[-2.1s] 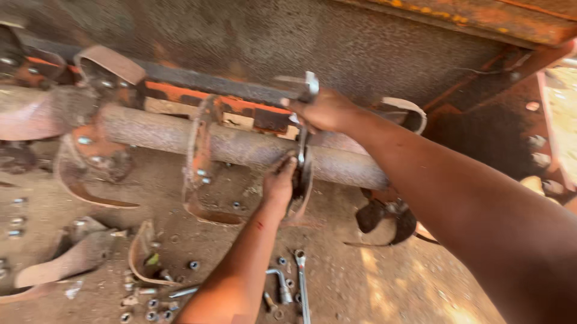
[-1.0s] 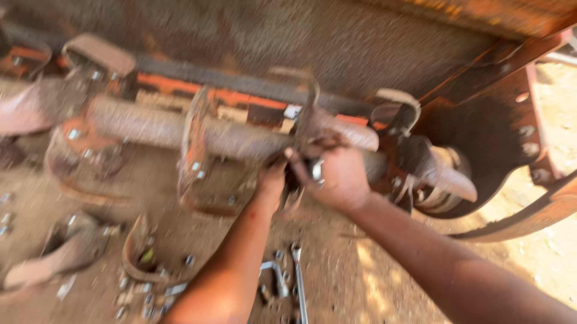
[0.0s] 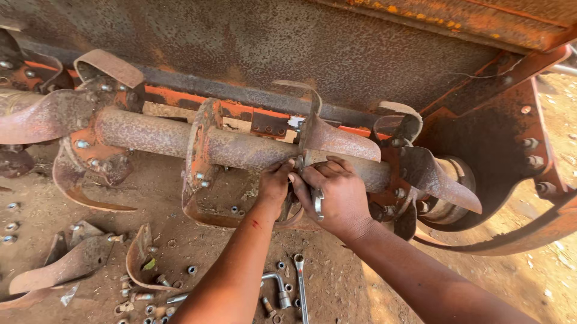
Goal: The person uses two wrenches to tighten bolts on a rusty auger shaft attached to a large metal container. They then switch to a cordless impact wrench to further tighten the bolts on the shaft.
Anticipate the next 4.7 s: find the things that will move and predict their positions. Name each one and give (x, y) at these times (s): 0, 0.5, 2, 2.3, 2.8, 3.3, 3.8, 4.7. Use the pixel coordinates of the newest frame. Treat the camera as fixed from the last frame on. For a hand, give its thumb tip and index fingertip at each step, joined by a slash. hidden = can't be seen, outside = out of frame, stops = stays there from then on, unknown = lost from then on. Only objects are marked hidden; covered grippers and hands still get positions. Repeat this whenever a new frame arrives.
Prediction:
silver open-ended wrench: (313, 193) (317, 192) (302, 184) (297, 164) (315, 117) (325, 162) (313, 184) (276, 162)
left hand: (291, 162)/(298, 166) (290, 165)/(298, 167) (292, 169)/(297, 164) (287, 168)/(294, 171) (290, 171)/(293, 165) (289, 169)/(294, 164) (287, 170)/(293, 165) (282, 169)/(288, 172)
right hand: (293, 181)/(305, 183) (301, 184)/(312, 185) (286, 167)/(293, 165) (279, 157)/(290, 154) (306, 93)/(303, 114) (305, 144)/(317, 153) (301, 172)/(305, 176) (267, 161)/(291, 162)

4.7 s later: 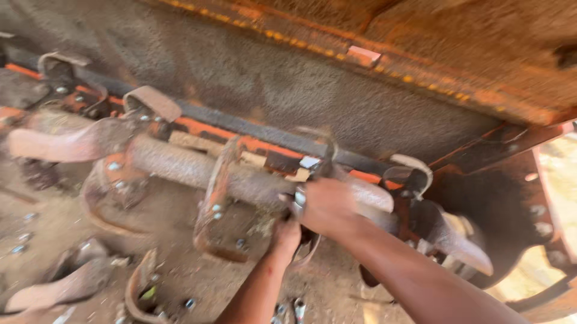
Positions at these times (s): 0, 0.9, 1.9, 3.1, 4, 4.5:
silver open-ended wrench: (300, 202) (329, 247) (341, 205) (347, 181) (358, 214) (356, 231)
left hand: (302, 207)/(307, 210) (307, 211)/(314, 210) (310, 206)/(315, 210) (319, 200)/(311, 197) (307, 200)/(313, 208) (309, 202)/(315, 208)
right hand: (292, 201)/(315, 203) (311, 238)/(326, 244) (322, 200)/(331, 197) (335, 164)/(332, 174) (345, 206)/(348, 206) (339, 215)/(353, 228)

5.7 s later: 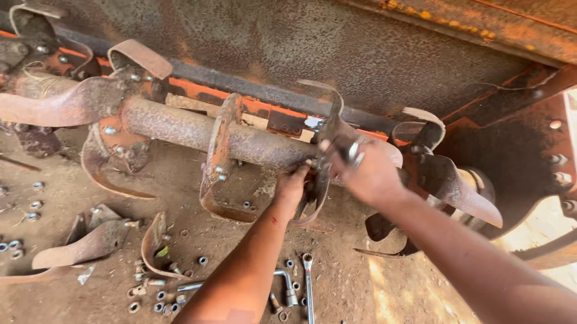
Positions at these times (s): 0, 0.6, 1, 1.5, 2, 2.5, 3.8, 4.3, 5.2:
silver open-ended wrench: (343, 156) (326, 167) (325, 119) (312, 199) (323, 147) (322, 120) (329, 120) (338, 127) (315, 204)
right hand: (322, 150)/(329, 161) (316, 164)/(320, 162) (316, 103)/(318, 123) (300, 204)/(306, 191) (307, 146)/(324, 164) (314, 107)/(317, 128) (320, 114)/(319, 132) (330, 116)/(326, 135) (303, 220)/(312, 204)

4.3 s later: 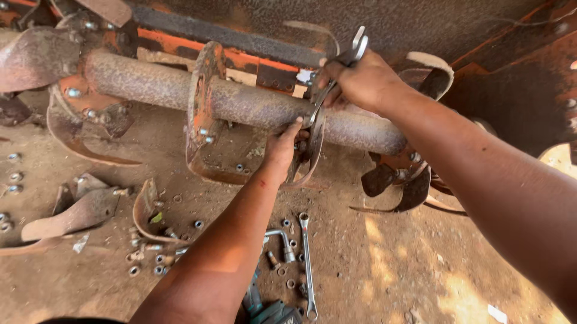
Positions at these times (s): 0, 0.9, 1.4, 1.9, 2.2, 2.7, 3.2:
silver open-ended wrench: (335, 77) (309, 167) (313, 158) (311, 148) (304, 159) (309, 156) (310, 92)
right hand: (326, 65)/(322, 89) (296, 184)/(306, 167) (300, 159)/(311, 159) (295, 139)/(309, 146) (290, 164)/(297, 154) (293, 155)/(300, 147) (290, 88)/(304, 114)

